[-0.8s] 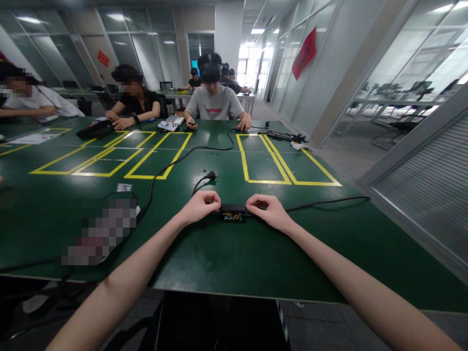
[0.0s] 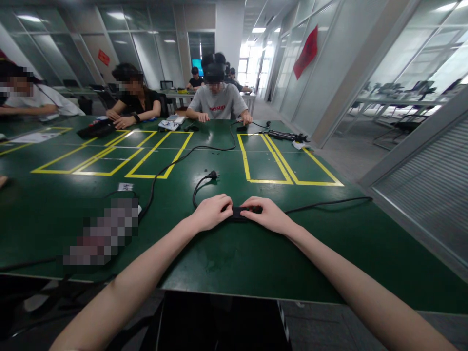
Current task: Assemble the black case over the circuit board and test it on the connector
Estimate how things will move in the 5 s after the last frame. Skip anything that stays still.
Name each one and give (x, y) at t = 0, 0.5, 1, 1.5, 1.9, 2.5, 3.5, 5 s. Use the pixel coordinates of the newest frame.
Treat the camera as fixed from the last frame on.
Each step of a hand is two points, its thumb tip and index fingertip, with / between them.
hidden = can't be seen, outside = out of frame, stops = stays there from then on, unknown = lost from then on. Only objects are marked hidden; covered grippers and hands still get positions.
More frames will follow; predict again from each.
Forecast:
black case top cover: (237, 212) (241, 213) (242, 209) (247, 212) (246, 214) (245, 217) (319, 183) hidden
black case bottom shell: (238, 219) (244, 221) (239, 221) (248, 220) (247, 220) (245, 223) (319, 188) hidden
left hand: (229, 208)/(229, 212) (237, 210)/(229, 220) (237, 205)/(233, 213) (242, 220)/(248, 203) (242, 223)/(238, 211) (240, 225)/(236, 218) (230, 208)/(238, 206) (231, 211)/(237, 209)
right hand: (240, 213)/(238, 212) (235, 225)/(240, 224) (233, 217)/(241, 224) (247, 200)/(255, 221) (241, 223)/(242, 212) (244, 228)/(249, 220) (313, 187)/(324, 186) unknown

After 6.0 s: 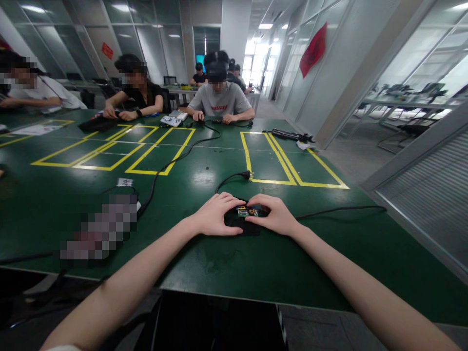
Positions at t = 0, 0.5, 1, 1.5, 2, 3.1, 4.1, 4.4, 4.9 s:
left hand: (241, 234)/(247, 207) (240, 226)/(245, 204) (234, 212)/(236, 210) (233, 202)/(231, 204) (236, 215)/(234, 217) (231, 207)/(233, 207) (233, 216)/(233, 206) (233, 216)/(232, 207) (229, 211)/(230, 211)
right hand: (246, 219)/(247, 210) (245, 228)/(241, 215) (246, 219)/(243, 210) (252, 202)/(252, 201) (254, 211)/(253, 214) (251, 208)/(249, 213) (251, 205)/(249, 209) (252, 210)/(250, 213) (256, 212)/(253, 213)

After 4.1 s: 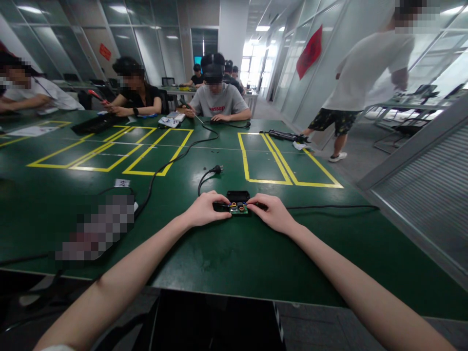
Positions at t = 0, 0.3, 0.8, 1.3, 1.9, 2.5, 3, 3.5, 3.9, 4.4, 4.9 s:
black case top cover: (238, 196) (238, 196) (238, 196) (238, 196) (238, 199) (240, 199) (241, 207) (243, 207) (244, 211) (241, 213) (247, 213)
black case bottom shell: (238, 214) (238, 214) (238, 214) (238, 214) (238, 214) (238, 214) (238, 214) (243, 215) (246, 218) stops
circuit board with power cables: (238, 209) (238, 210) (238, 210) (238, 210) (237, 210) (237, 210) (241, 211) (245, 213) (248, 214) hidden hidden
left hand: (229, 216)/(230, 206) (229, 215)/(229, 207) (226, 210)/(227, 211) (225, 208)/(225, 212) (226, 200)/(226, 200) (227, 200)/(229, 195) (229, 200)/(228, 203) (236, 208)/(233, 208) (244, 216)/(227, 217) (246, 217)/(227, 218) (245, 228)/(245, 207)
right hand: (247, 205)/(246, 209) (248, 209)/(246, 212) (252, 211)/(250, 212) (251, 212)/(254, 216) (246, 201)/(245, 197) (248, 204)/(246, 199) (253, 206)/(246, 204) (243, 214)/(242, 210) (243, 220)/(240, 214) (240, 214)/(249, 223) (244, 201)/(252, 220)

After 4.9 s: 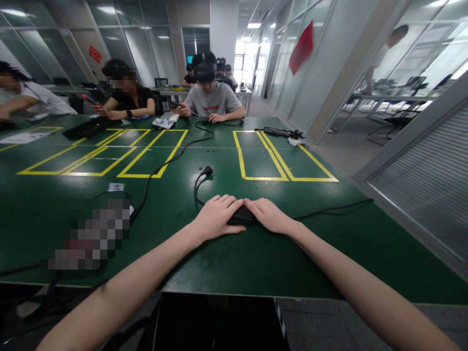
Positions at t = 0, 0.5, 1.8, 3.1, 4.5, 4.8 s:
black case top cover: (242, 212) (241, 211) (242, 209) (315, 177) (307, 178) (243, 198)
black case bottom shell: (242, 220) (242, 220) (242, 215) (314, 181) (307, 185) (247, 214)
circuit board with power cables: hidden hidden hidden hidden (312, 181) (253, 206)
left hand: (243, 227)/(242, 205) (234, 219)/(236, 210) (238, 217)/(235, 207) (226, 203)/(230, 195) (227, 205)/(230, 200) (232, 212)/(234, 203)
right hand: (240, 200)/(250, 218) (239, 208)/(244, 211) (242, 220)/(245, 214) (309, 181)/(316, 177) (302, 185)/(307, 181) (252, 213)/(247, 205)

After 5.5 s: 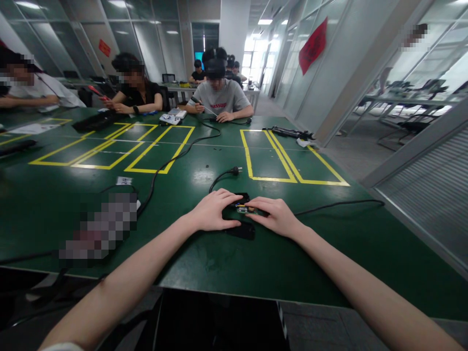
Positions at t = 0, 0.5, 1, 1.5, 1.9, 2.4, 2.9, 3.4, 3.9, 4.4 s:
left hand: (239, 225)/(244, 199) (239, 216)/(240, 208) (239, 213)/(239, 206) (234, 212)/(233, 205) (234, 211)/(231, 206) (233, 211)/(232, 205) (233, 211)/(232, 204) (234, 209)/(232, 203) (234, 224)/(231, 217) (235, 223)/(232, 212)
right hand: (248, 214)/(242, 209) (245, 218)/(241, 210) (244, 215)/(240, 208) (242, 225)/(238, 201) (242, 219)/(237, 198) (244, 217)/(238, 199) (243, 217)/(238, 200) (252, 204)/(251, 205) (253, 215)/(261, 225) (251, 214)/(258, 223)

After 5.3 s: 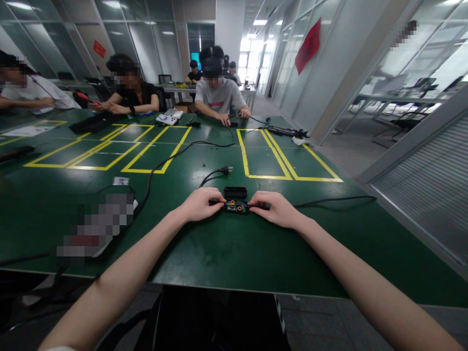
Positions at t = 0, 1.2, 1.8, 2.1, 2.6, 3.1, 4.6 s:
black case top cover: (235, 192) (236, 192) (236, 193) (237, 193) (236, 193) (236, 195) (237, 205)
left hand: (222, 204)/(223, 207) (221, 196)/(223, 197) (224, 194)/(223, 193) (225, 195)/(223, 194) (226, 196)/(223, 193) (221, 196)/(222, 195) (240, 204)/(231, 208)
right hand: (250, 209)/(251, 211) (250, 197)/(246, 197) (246, 194)/(248, 195) (245, 195)/(250, 195) (246, 195)/(250, 195) (247, 194)/(249, 196) (241, 206)/(243, 210)

